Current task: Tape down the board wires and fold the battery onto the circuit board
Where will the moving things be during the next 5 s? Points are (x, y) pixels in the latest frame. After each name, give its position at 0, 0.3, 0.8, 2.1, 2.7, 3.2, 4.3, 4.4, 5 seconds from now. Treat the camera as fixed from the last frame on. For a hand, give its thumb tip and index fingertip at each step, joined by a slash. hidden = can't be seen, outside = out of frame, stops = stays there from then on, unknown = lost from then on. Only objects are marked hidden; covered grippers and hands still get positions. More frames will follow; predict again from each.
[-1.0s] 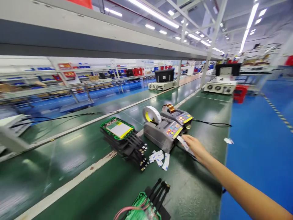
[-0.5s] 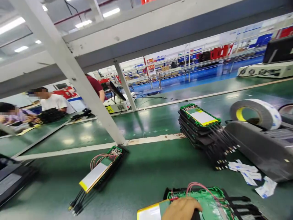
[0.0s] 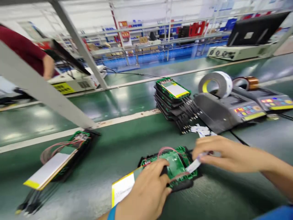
green circuit board in black housing: (168, 168) (166, 169) (167, 170) (168, 168) (169, 165) (170, 165) (172, 172) stops
strip of double-sided tape: (194, 165) (183, 174) (179, 174) (173, 165) (174, 164) (176, 165) (176, 168) stops
left hand: (168, 190)/(171, 186) (166, 185)/(171, 183) (167, 182)/(171, 182) (167, 181)/(172, 181) (170, 181)/(171, 177) (173, 180)/(173, 170) (177, 157)/(176, 159) (177, 157)/(176, 159) (180, 161)/(178, 162)
right hand: (203, 162)/(198, 165) (183, 178)/(181, 171) (176, 173)/(173, 165) (172, 166)/(162, 149) (180, 155)/(165, 149) (178, 154)/(166, 150) (177, 151)/(174, 153) stops

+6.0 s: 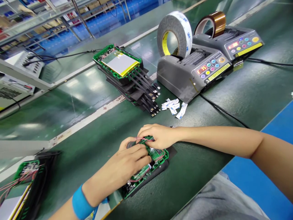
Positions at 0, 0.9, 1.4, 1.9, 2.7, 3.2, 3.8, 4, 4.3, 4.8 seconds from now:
green circuit board in black housing: (146, 166) (143, 166) (141, 165) (141, 169) (137, 169) (137, 167) (139, 166) (139, 166) (134, 171) (136, 168)
white tape backing paper: hidden (135, 153) (132, 145) (170, 104) stops
left hand: (146, 160)/(150, 165) (125, 157)/(130, 157) (127, 141)/(124, 144) (167, 112)/(167, 94) (116, 173)/(118, 164) (117, 170)/(133, 155) (120, 166)/(138, 150) (121, 164)/(138, 151) (122, 167)/(137, 152) (120, 166)/(135, 154)
right hand: (147, 142)/(138, 143) (146, 142)/(137, 143) (147, 143)/(137, 145) (146, 143)/(137, 143) (150, 144)/(142, 138) (152, 138)/(146, 139) (153, 138)/(146, 139) (153, 137)/(146, 138) (145, 157)/(138, 149) (148, 163)/(141, 148)

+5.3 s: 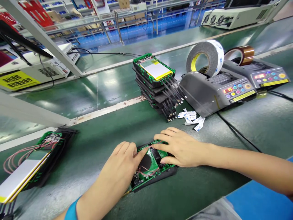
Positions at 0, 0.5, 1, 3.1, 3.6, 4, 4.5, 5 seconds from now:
silver battery with yellow edges: (123, 184) (123, 184) (123, 184) (117, 182) (152, 162) (158, 157) (162, 155) (162, 155)
left hand: (134, 158)/(146, 150) (139, 160)/(149, 154) (136, 164)/(149, 150) (95, 216)/(70, 160) (135, 173)/(134, 177) (137, 169)/(140, 172) (137, 166)/(141, 167) (137, 165)/(140, 167)
right hand: (160, 163)/(153, 147) (160, 165)/(154, 147) (161, 166)/(154, 148) (124, 217)/(107, 159) (153, 195)/(144, 136) (161, 187)/(155, 129) (166, 182)/(160, 133) (166, 181)/(161, 134)

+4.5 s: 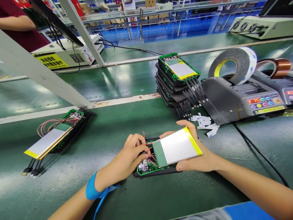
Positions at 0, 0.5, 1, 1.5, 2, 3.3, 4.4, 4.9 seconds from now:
silver battery with yellow edges: (177, 147) (177, 147) (176, 147) (176, 147) (176, 148) (172, 154) (168, 157) (166, 160)
left hand: (148, 154)/(150, 156) (148, 153)/(150, 156) (145, 146)/(146, 146) (148, 167)/(152, 163) (148, 153)/(153, 152) (149, 163)/(149, 150) (146, 163)/(152, 137) (149, 164)/(152, 140)
right hand: (177, 172)/(177, 127) (178, 171)/(178, 129) (176, 170)/(178, 131) (177, 169)/(179, 129) (176, 170)/(178, 131) (177, 162)/(171, 144) (173, 164)/(168, 149) (170, 166)/(166, 151)

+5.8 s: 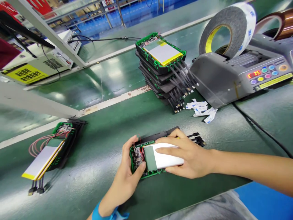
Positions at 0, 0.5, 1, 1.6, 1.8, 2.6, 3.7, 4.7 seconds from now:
green circuit board in black housing: (158, 157) (158, 157) (158, 157) (158, 157) (157, 157) (158, 153) (160, 151) (158, 156)
silver battery with yellow edges: (163, 156) (164, 156) (163, 156) (162, 156) (162, 156) (160, 155) (163, 150) (161, 155)
left hand: (143, 159)/(138, 139) (143, 152)/(143, 138) (141, 153)/(143, 138) (142, 154)/(141, 136) (143, 159)/(140, 137) (157, 163)/(151, 142) (153, 158)/(150, 142) (146, 155)/(133, 136)
right hand: (168, 167)/(160, 151) (168, 165)/(160, 152) (167, 166)/(160, 152) (166, 165)/(159, 153) (166, 166)/(159, 152) (163, 168)/(152, 152) (178, 154)/(170, 131) (165, 154)/(153, 132)

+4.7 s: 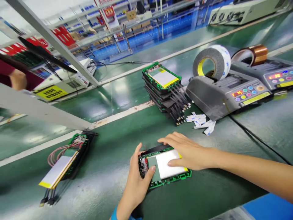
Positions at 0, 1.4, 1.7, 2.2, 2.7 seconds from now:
green circuit board in black housing: (164, 167) (160, 173) (161, 173) (163, 172) (165, 170)
silver battery with yellow edges: (167, 165) (162, 171) (163, 171) (165, 169) (166, 167)
left hand: (153, 165)/(141, 147) (150, 163)/(150, 161) (147, 163)/(150, 163) (146, 165)/(151, 163) (146, 162)/(149, 158)
right hand: (170, 165)/(158, 142) (156, 160)/(157, 163) (157, 158)/(159, 160) (159, 156)/(159, 159) (161, 153)/(160, 157)

